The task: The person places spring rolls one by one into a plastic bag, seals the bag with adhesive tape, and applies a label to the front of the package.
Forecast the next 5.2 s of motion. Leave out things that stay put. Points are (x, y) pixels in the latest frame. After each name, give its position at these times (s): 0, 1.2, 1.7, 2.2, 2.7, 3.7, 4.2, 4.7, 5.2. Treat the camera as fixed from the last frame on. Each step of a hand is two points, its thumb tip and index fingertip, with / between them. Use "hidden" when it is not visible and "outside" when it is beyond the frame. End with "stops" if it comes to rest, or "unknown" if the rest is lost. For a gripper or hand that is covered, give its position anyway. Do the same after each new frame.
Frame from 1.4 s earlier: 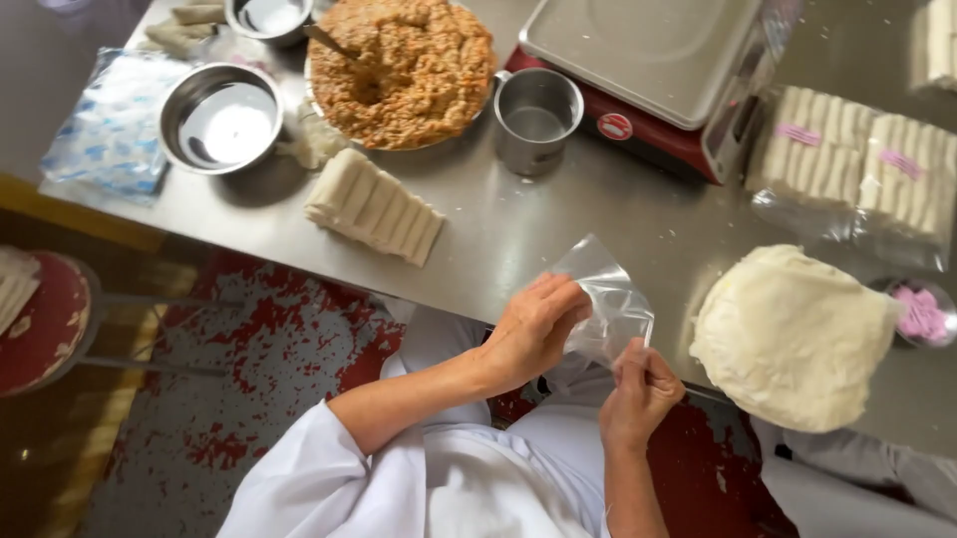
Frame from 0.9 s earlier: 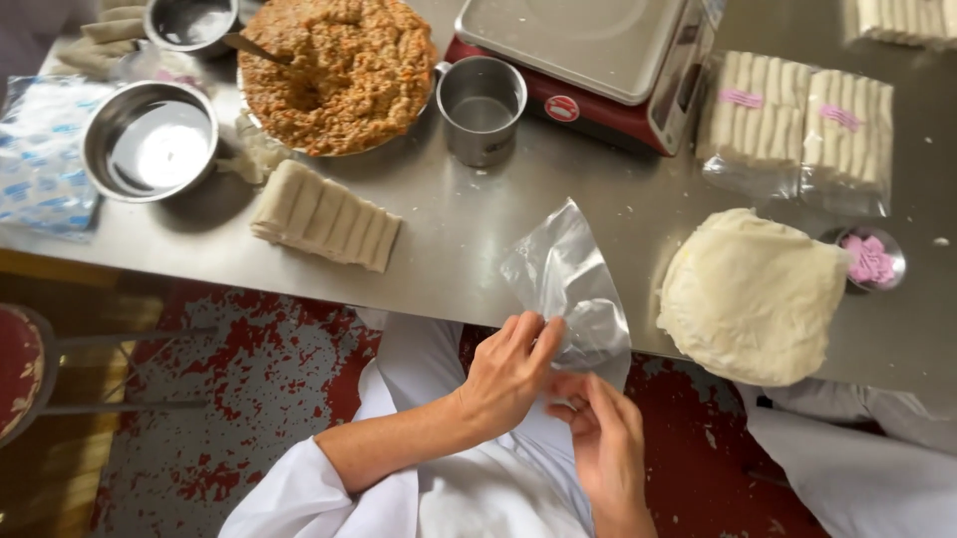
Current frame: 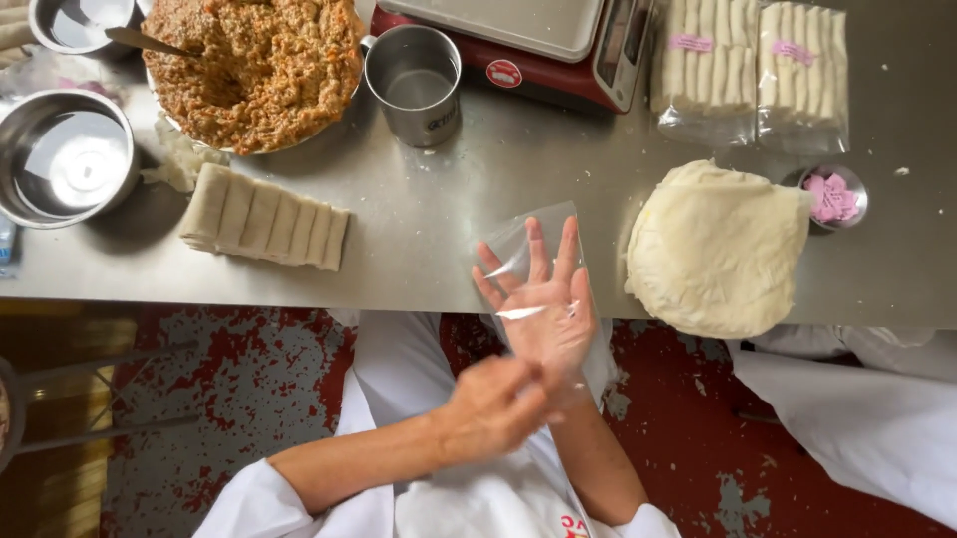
clear plastic bag: (541, 291) (488, 249) stops
spring roll 1: hidden (448, 264) (459, 277) (492, 295) (480, 303) (508, 320) (521, 297) (522, 310) (513, 309)
spring roll 2: hidden (258, 216) (328, 231) (454, 293) (451, 294) (482, 320) (492, 292) (498, 318) (491, 300)
left hand: (563, 417)/(540, 394) (440, 299)/(438, 273) (318, 233)/(323, 230) (447, 304)/(442, 284) (469, 317)/(482, 267) (443, 338)/(462, 269) (479, 313)/(472, 296) (495, 332)/(483, 306) (485, 306)/(478, 289)
right hand: (581, 270)/(571, 220) (443, 271)/(427, 250) (455, 282)/(453, 240) (490, 300)/(491, 249) (464, 322)/(463, 260) (473, 343)/(469, 307) (510, 305)/(514, 273) (539, 319)/(527, 269) (526, 304)/(516, 259)

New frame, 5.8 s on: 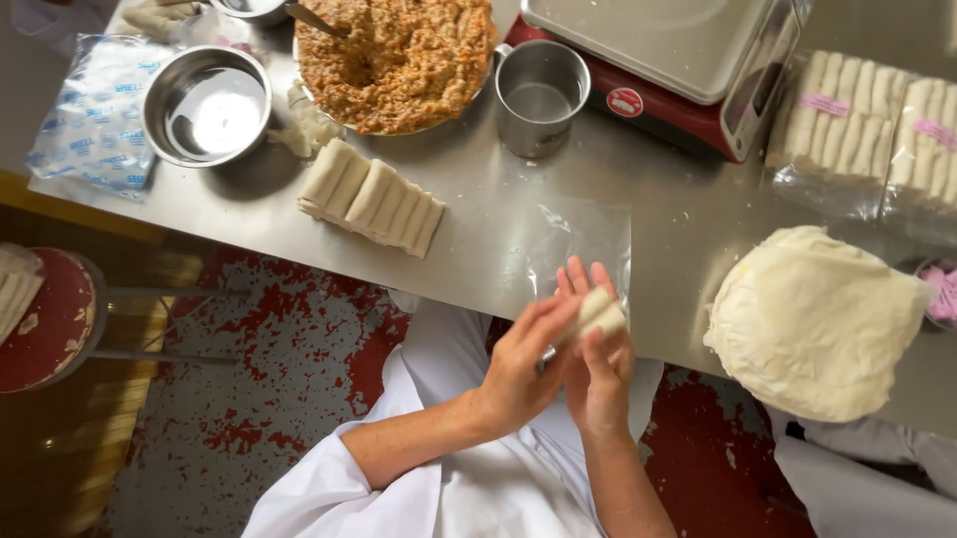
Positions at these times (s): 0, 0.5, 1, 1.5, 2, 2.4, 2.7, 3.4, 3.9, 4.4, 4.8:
spring roll 3: hidden (352, 177) (496, 248) (573, 294) (568, 312) (562, 302) (566, 293) (586, 298) (577, 307) (577, 310) (570, 306)
spring roll 4: hidden hidden hidden hidden (333, 159) (431, 222) (547, 281) (570, 284) (561, 300) (555, 300) (550, 296)
spring roll 5: hidden hidden hidden hidden hidden hidden hidden hidden hidden (419, 199) (533, 286)
left hand: (576, 339)/(577, 299) (356, 200)/(361, 191) (492, 260)/(478, 229) (562, 310)/(569, 284) (358, 167)/(332, 148) (438, 227)/(442, 202) (536, 291)/(541, 269) (563, 303)/(566, 273) (525, 302)/(559, 288) (412, 203)/(423, 197) (533, 301)/(534, 274)
right hand: (594, 333)/(598, 266) (582, 308)/(567, 272) (562, 296)/(544, 267) (567, 293)/(561, 294) (555, 310)/(543, 289) (531, 309)/(535, 276) (535, 305)/(539, 296) (564, 291)/(578, 305) (552, 305)/(559, 279) (537, 318)/(548, 283) (540, 321)/(550, 299)

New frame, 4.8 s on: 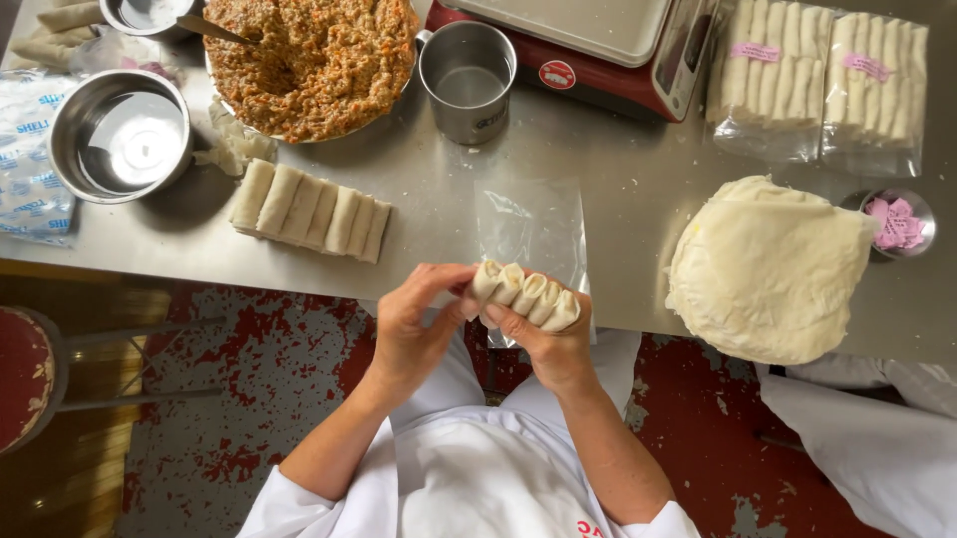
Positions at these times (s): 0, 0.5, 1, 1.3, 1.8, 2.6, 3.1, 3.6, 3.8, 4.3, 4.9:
spring roll 1: (561, 314) (567, 310) (577, 315) (571, 314) (588, 326) (578, 326) (567, 337) (587, 252) (597, 247) (595, 255) (683, 279)
spring roll 2: (544, 305) (549, 304) (559, 310) (556, 308) (572, 316) (562, 322) (553, 342) (570, 262) (581, 257) (579, 270) (663, 286)
spring roll 3: (528, 296) (533, 298) (544, 305) (541, 304) (557, 307) (547, 319) (540, 346) (554, 271) (565, 266) (568, 281) (646, 293)
spring roll 4: (507, 288) (517, 293) (528, 300) (524, 299) (537, 299) (531, 315) (523, 350) (540, 280) (551, 278) (556, 292) (630, 297)
spring roll 5: (484, 282) (499, 283) (510, 296) (506, 293) (516, 295) (515, 313) (504, 352) (525, 289) (535, 290) (544, 302) (613, 304)
spring roll 6: hidden hidden (346, 214) (340, 208) (495, 288) (503, 309) (482, 354) (508, 302) (520, 301) (531, 318) (595, 311)
left hand: (482, 300)/(479, 272) (495, 303)/(494, 273) (367, 234)/(372, 220) (330, 225)/(333, 216) (493, 299)/(494, 279) (517, 280)/(512, 230) (570, 307)/(551, 306) (540, 177)/(537, 148) (520, 77)/(479, 51) (576, 280)/(595, 211) (521, 380)/(556, 316)
right hand: (501, 315)/(507, 292) (511, 309)/(519, 298) (506, 308)/(514, 292) (502, 306)/(512, 291) (512, 319)/(532, 287) (520, 325)/(531, 298) (515, 341)/(528, 324) (518, 311)/(603, 243) (532, 315)/(605, 241) (532, 313)/(607, 241) (600, 316)/(716, 270)

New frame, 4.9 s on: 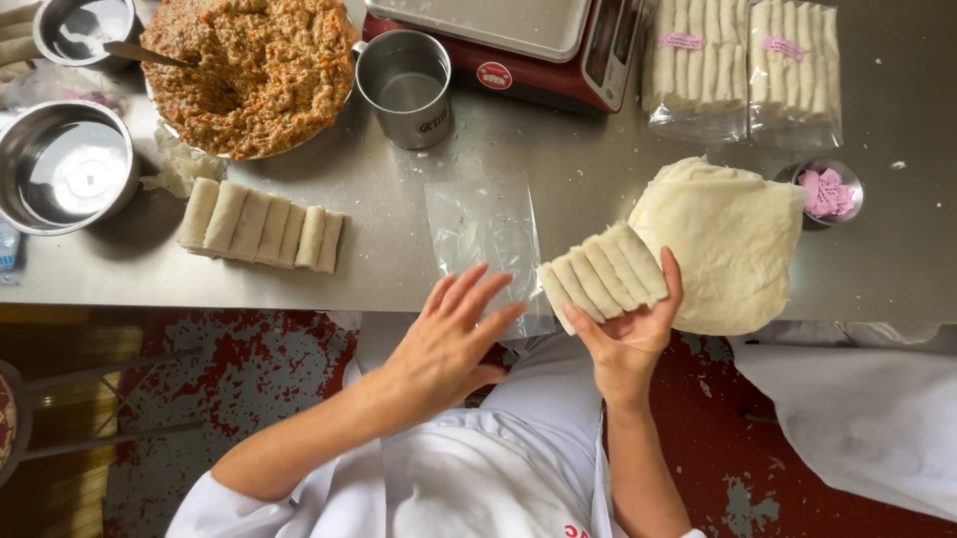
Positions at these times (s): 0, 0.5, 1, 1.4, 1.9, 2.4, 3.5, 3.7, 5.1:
clear plastic bag: (486, 254) (495, 265) (489, 271) (497, 263) (502, 264) (508, 258) (522, 250) (572, 260) (510, 255)
spring roll 1: (640, 262) (535, 350) (573, 337) (575, 342) (581, 332) (569, 327) (578, 317) (623, 321) (552, 282)
spring roll 2: (622, 271) (527, 365) (562, 348) (561, 351) (567, 339) (556, 336) (563, 325) (606, 326) (538, 279)
spring roll 3: (607, 278) (520, 378) (553, 358) (547, 359) (554, 346) (546, 346) (552, 334) (591, 331) (522, 276)
spring roll 4: (592, 284) (515, 393) (543, 368) (535, 365) (541, 353) (538, 359) (541, 339) (575, 336) (504, 277)
spring roll 5: (577, 291) (508, 407) (534, 376) (521, 372) (527, 359) (533, 370) (555, 343) (559, 338) (489, 281)
spring roll 6: (559, 299) (500, 425) (524, 392) (512, 382) (511, 355) hidden hidden (542, 332) (475, 288)
left hand: (496, 374)/(523, 308) (484, 326)/(491, 323) (488, 347)/(502, 347) (498, 368)/(507, 363) (510, 370)/(526, 359) (521, 339)/(537, 328) (548, 343)/(567, 335) (549, 353)/(567, 345) (491, 353)/(461, 299)
right hand: (566, 305)/(669, 250) (512, 428)/(541, 342) (536, 394)/(574, 329) (524, 384)/(579, 336) (526, 377)/(591, 327) (514, 379)/(577, 326) (539, 375)/(599, 318) (554, 362)/(644, 317) (495, 327)/(536, 290)

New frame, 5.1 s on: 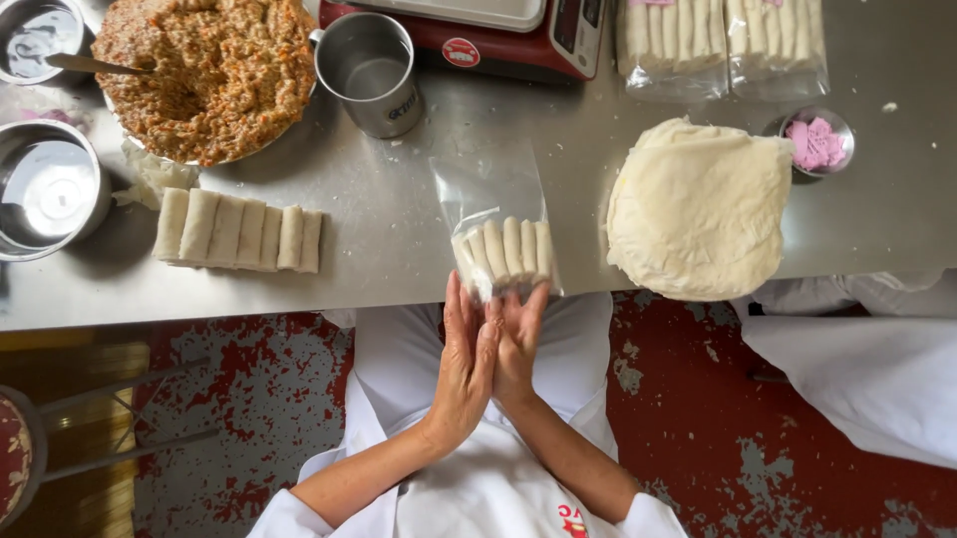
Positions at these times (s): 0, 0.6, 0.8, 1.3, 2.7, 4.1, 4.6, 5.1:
clear plastic bag: (495, 224) (494, 220) (504, 224) (505, 233) (517, 234) (529, 226) (520, 296) (487, 362)
spring roll 1: (544, 251) (543, 255) (538, 240) (540, 247) (551, 232) (562, 222) (562, 284) (517, 353)
spring roll 2: (529, 250) (526, 255) (522, 242) (524, 251) (534, 232) (548, 218) (545, 285) (505, 353)
spring roll 3: (513, 248) (510, 254) (508, 245) (510, 254) (519, 230) (532, 215) (529, 283) (493, 353)
spring roll 4: (495, 251) (493, 256) (494, 257) (497, 260) (503, 230) (518, 213) (515, 281) (481, 352)
spring roll 5: (480, 257) (477, 258) (479, 260) (484, 264) (488, 229) hidden (500, 278) (467, 350)
spring roll 6: (465, 265) (459, 258) (462, 261) (469, 267) (473, 226) (489, 205) (481, 273) (454, 349)
left hand: (487, 328)/(452, 278) (530, 300)/(514, 247) (534, 275)/(505, 221) (459, 294)/(458, 248) (493, 261)/(477, 221) (525, 244)/(542, 198) (460, 321)/(497, 277) (442, 386)/(474, 362)
right hand: (490, 303)/(529, 262) (554, 289)/(564, 287) (541, 305)/(537, 331) (477, 302)/(515, 249) (526, 283)/(539, 286) (544, 275)/(545, 265) (568, 317)/(569, 301) (537, 382)/(524, 365)

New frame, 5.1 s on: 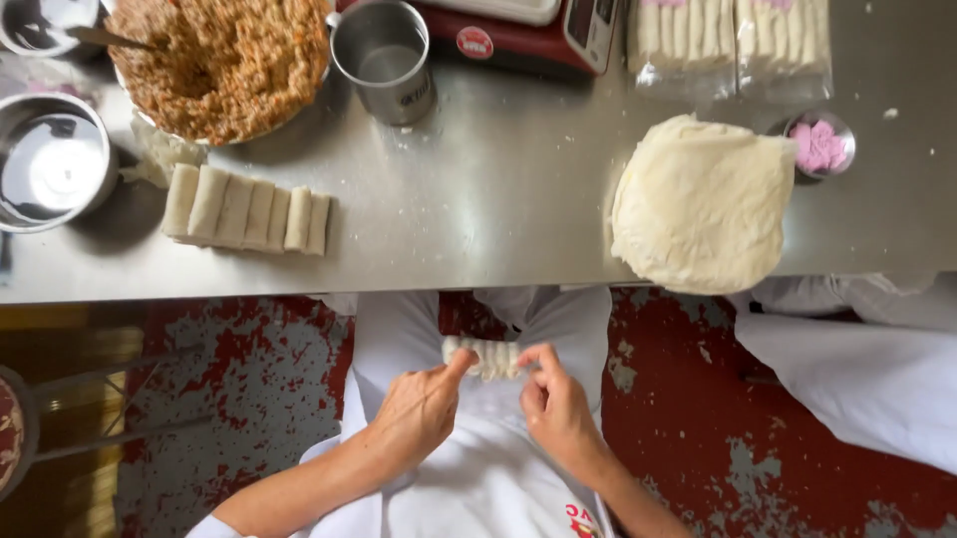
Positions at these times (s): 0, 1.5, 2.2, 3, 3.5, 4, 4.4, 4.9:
clear plastic bag: (484, 366) (462, 261) (474, 243) stops
spring roll 1: (514, 359) (499, 222) (506, 221) (504, 223) (506, 233) (514, 223) stops
spring roll 2: (502, 359) (485, 220) (491, 219) (490, 224) (491, 232) (500, 222) stops
spring roll 3: (490, 359) (468, 221) (477, 219) (477, 225) (482, 223) stops
spring roll 4: (478, 357) (453, 220) (462, 218) (463, 227) (465, 226) stops
spring roll 5: (465, 354) (438, 218) (448, 217) (449, 228) (445, 227) (458, 220) stops
spring roll 6: (452, 353) (423, 217) (432, 217) (433, 228) (428, 226) (440, 217) stops
left hand: (439, 390)/(471, 367) (415, 81)/(384, 94) (496, 260)/(499, 216) (486, 284)/(482, 287) (481, 264)/(509, 215) (510, 252)/(478, 192) (447, 288)/(439, 227) (434, 304)/(435, 236)
right hand: (533, 388)/(520, 371) (490, 342)/(519, 245) (490, 292)/(488, 293) (506, 249)/(530, 204) (492, 306)/(512, 285) (513, 311)/(520, 332) (468, 270)/(503, 228) (456, 263)/(496, 208)

